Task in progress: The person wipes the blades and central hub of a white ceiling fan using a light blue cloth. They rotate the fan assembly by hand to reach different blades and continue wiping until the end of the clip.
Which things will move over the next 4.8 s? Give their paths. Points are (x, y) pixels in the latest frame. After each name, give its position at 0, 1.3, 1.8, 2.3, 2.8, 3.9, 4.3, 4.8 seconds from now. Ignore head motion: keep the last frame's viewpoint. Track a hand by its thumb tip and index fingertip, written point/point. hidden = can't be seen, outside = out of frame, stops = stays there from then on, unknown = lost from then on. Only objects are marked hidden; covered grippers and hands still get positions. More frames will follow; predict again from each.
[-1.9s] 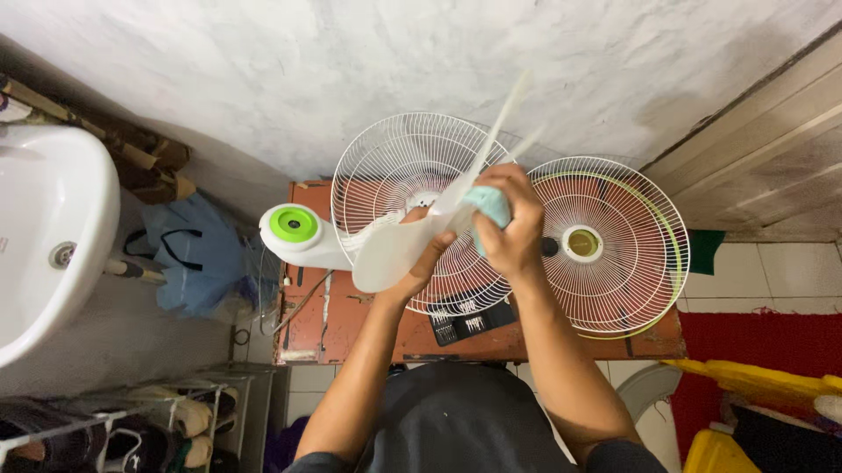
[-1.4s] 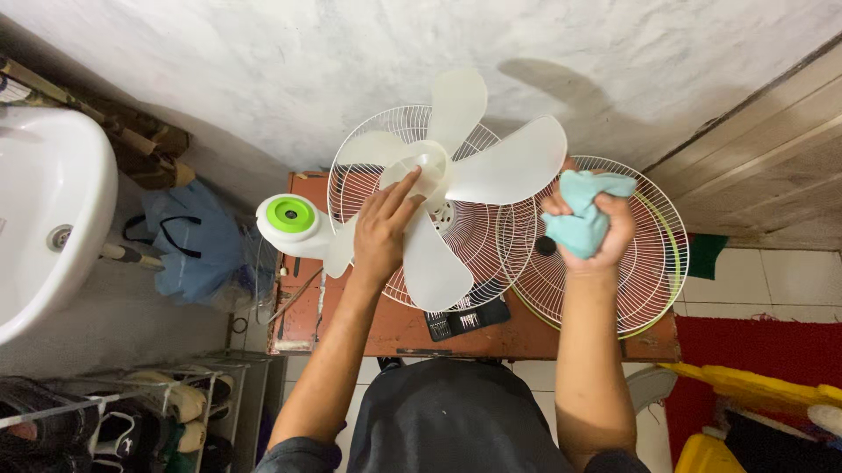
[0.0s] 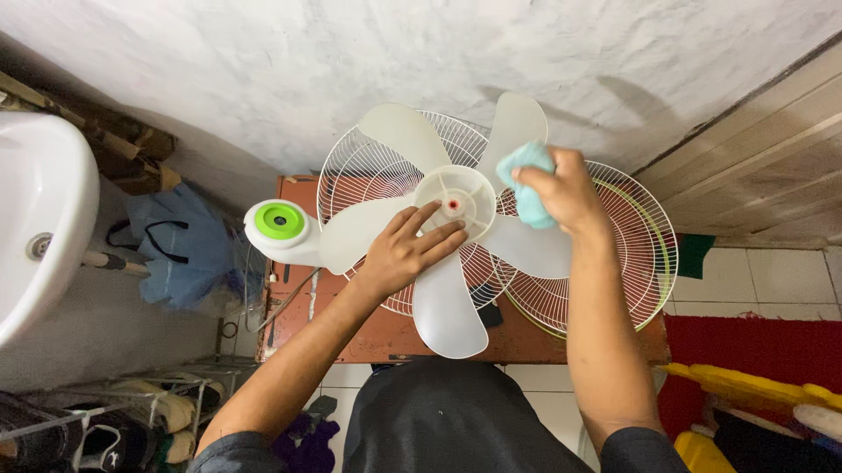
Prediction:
white five-blade fan propeller: (454, 205) (415, 170) (410, 179) (463, 190) (531, 195) (523, 214) (480, 194) (470, 193)
light blue cloth: (529, 181) (520, 216) (515, 215) (563, 217) (637, 194) (613, 174) (512, 200) (482, 208)
left hand: (439, 246)/(464, 229) (409, 200)/(401, 176) (385, 207)/(384, 181) (437, 220)/(447, 205) (508, 282)/(508, 244) (528, 246)/(514, 216) (487, 223)/(478, 186) (466, 214)/(463, 181)
right hand: (518, 171)/(514, 172) (514, 206)/(510, 188) (520, 202)/(512, 187) (586, 206)/(572, 190) (656, 182)/(644, 180) (625, 162)/(614, 141) (495, 208)/(508, 182) (468, 218)/(474, 187)

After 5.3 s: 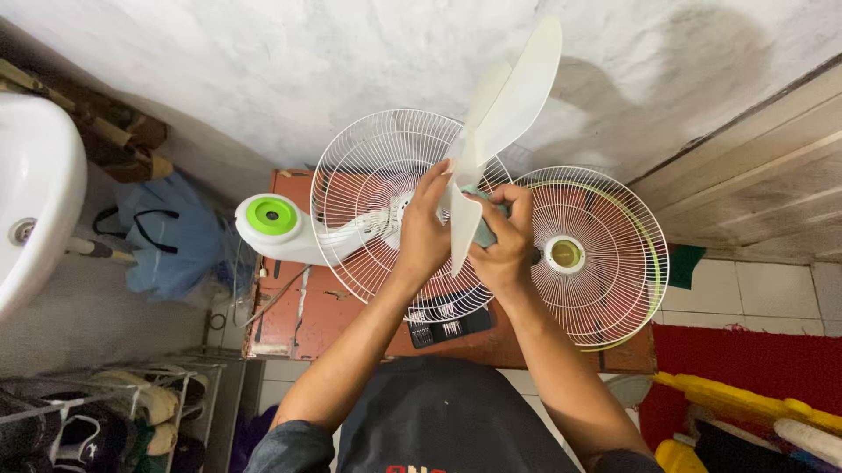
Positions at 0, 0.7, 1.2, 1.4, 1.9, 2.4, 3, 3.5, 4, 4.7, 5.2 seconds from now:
white five-blade fan propeller: (463, 191) (436, 175) (411, 152) (426, 155) (434, 158) (434, 155) (416, 142) (395, 166) (407, 180) (444, 182) (467, 188)
light blue cloth: (484, 219) (462, 194) (522, 202) (486, 174) (483, 190) (485, 179) (513, 218) (450, 166) (453, 169) (472, 204) (506, 250)
left hand: (469, 213)/(457, 171) (445, 199)/(436, 159) (407, 204)/(424, 170) (422, 203)/(445, 176) (426, 206)/(452, 182) (428, 198)/(453, 181) (402, 198)/(411, 171) (401, 197)/(380, 152) (422, 206)/(406, 169) (437, 207)/(426, 179) (453, 206)/(437, 178)
right hand: (457, 225)/(469, 192) (449, 204)/(455, 174) (499, 201)/(512, 169) (480, 183)/(484, 146) (473, 200)/(477, 173) (475, 186)/(483, 148) (498, 218)/(492, 195) (438, 173)/(445, 141) (437, 175)/(443, 144) (471, 206)/(472, 178) (494, 240)/(494, 215)

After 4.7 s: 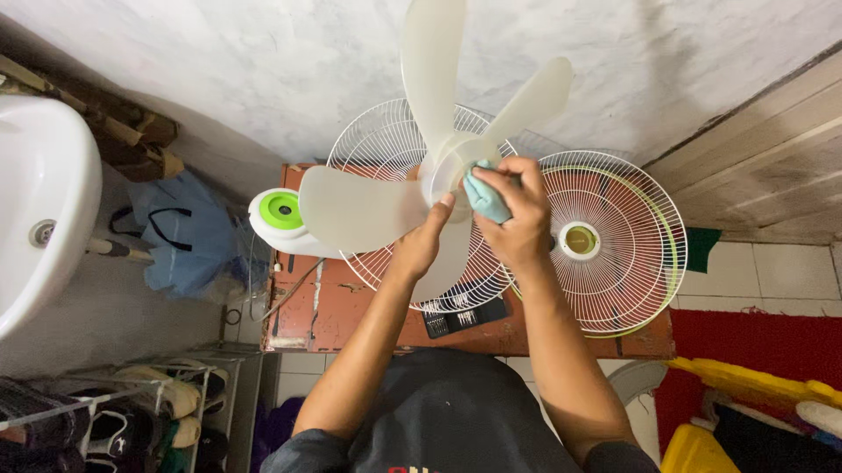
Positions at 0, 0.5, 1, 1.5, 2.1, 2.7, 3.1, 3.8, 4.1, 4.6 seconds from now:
white five-blade fan propeller: (455, 173) (478, 179) (494, 230) (462, 226) (391, 212) (380, 207) (371, 200) (365, 198) (364, 197) (357, 197)
light blue cloth: (484, 194) (520, 240) (538, 193) (537, 175) (448, 177) (422, 178) (410, 168) (452, 145) (421, 159) (439, 149)
left hand: (449, 199)/(436, 170) (465, 198)/(447, 170) (482, 233)/(464, 208) (443, 224)/(438, 211) (376, 217)/(378, 198) (367, 208)/(371, 195) (356, 203)/(361, 187) (342, 196)/(346, 180) (339, 196)/(345, 181) (327, 193)/(338, 179)
right hand: (483, 197)/(484, 168) (508, 230)/(507, 205) (532, 205)/(541, 178) (549, 172)/(550, 153) (448, 180)/(476, 168) (428, 180)/(436, 181) (390, 189)/(412, 166) (430, 168)/(437, 147) (420, 188)/(417, 166) (435, 176)/(427, 158)

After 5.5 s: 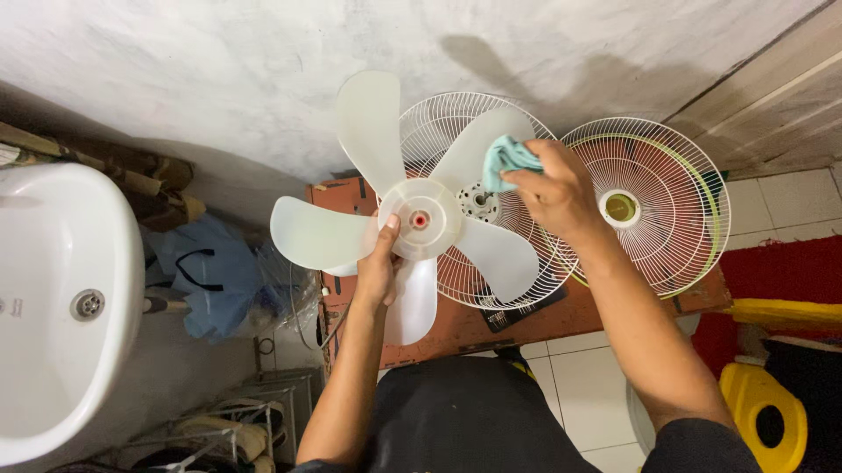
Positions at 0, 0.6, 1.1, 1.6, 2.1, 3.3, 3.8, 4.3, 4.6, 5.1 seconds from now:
white five-blade fan propeller: (420, 218) (435, 218) (489, 219) (532, 221) (565, 220) (617, 221) (626, 227) (618, 232) (605, 232) (591, 236)
light blue cloth: (508, 162) (559, 148) (558, 178) (646, 146) (641, 163) (677, 166) (668, 166) (659, 171) (665, 158) (697, 143)
left hand: (392, 219)/(395, 205) (407, 221)/(417, 217) (462, 218)/(476, 218) (512, 222)/(505, 213) (550, 220)/(537, 211) (611, 222)/(595, 216) (625, 234)/(598, 214) (620, 240)/(595, 217) (608, 239)/(576, 219) (590, 245)/(553, 222)
right hand: (509, 179)/(500, 173) (561, 171)/(555, 158) (567, 191)/(560, 189) (633, 173)/(641, 155) (642, 182)/(639, 176) (664, 200)/(675, 174) (655, 192)/(666, 169) (647, 194)/(654, 173) (653, 183)/(660, 161) (683, 154)/(689, 134)

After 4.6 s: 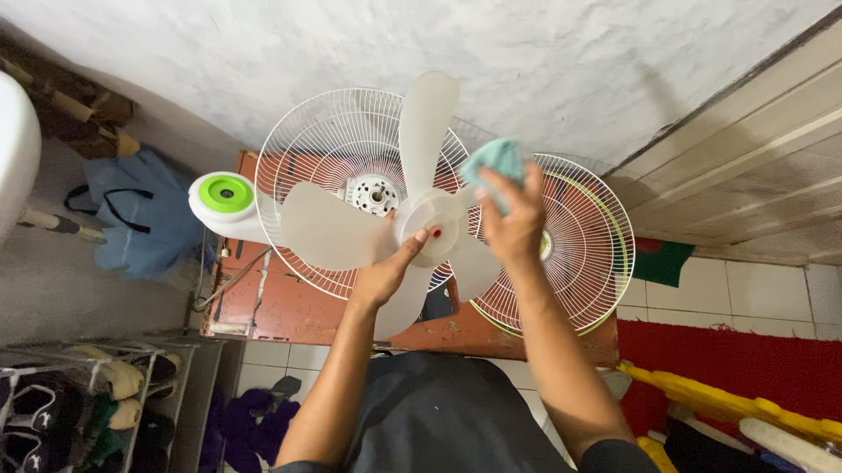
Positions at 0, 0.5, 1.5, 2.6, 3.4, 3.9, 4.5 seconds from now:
white five-blade fan propeller: (432, 227) (422, 230) (423, 209) (391, 208) (348, 189) (352, 177) (352, 172)
light blue cloth: (493, 167) (531, 163) (491, 159) (432, 157) (472, 174) (477, 142) (412, 145)
left hand: (424, 232)/(415, 211) (410, 235)/(397, 210) (398, 206)/(402, 198) (382, 211)/(381, 193) (320, 187)/(332, 181) (320, 167)/(345, 172) (317, 166)/(344, 167)
right hand: (482, 190)/(488, 169) (516, 170)/(527, 153) (477, 190)/(487, 166) (423, 187)/(420, 163) (464, 174)/(474, 163) (464, 147)/(482, 136) (398, 170)/(402, 147)

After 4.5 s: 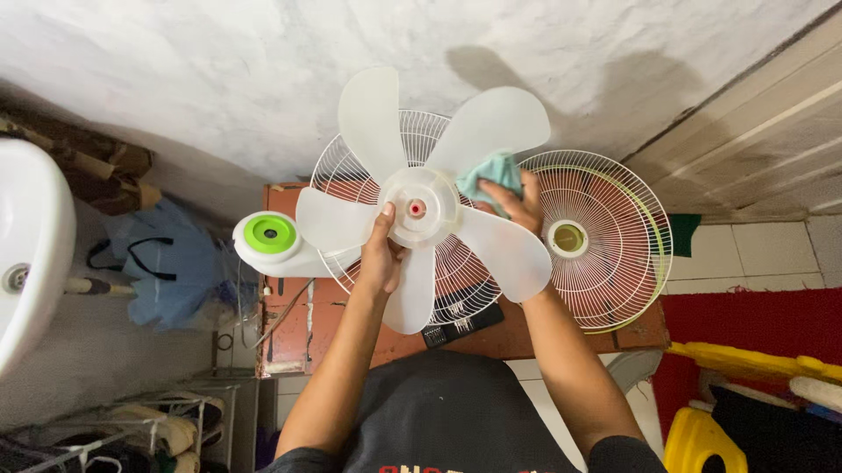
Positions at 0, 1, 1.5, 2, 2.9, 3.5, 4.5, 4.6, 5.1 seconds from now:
white five-blade fan propeller: (418, 208) (420, 212) (418, 219) (417, 218) (424, 227) (416, 225) (387, 226) (385, 225) (425, 176)
light blue cloth: (491, 177) (473, 165) (464, 163) (456, 168) (463, 177) (566, 156) (452, 230) (449, 230) (473, 217)
left hand: (387, 208)/(406, 203) (398, 214)/(394, 198) (396, 221)/(400, 208) (401, 219)/(405, 215) (406, 225)/(409, 216) (399, 221)/(398, 220) (379, 223)/(382, 196) (375, 224)/(383, 198) (268, 190)/(268, 187)
right hand: (477, 203)/(483, 182) (469, 192)/(473, 170) (461, 193)/(463, 169) (451, 198)/(448, 174) (459, 211)/(456, 187) (550, 160)/(564, 143) (446, 246)/(447, 227) (443, 245)/(447, 228) (464, 217)/(475, 204)

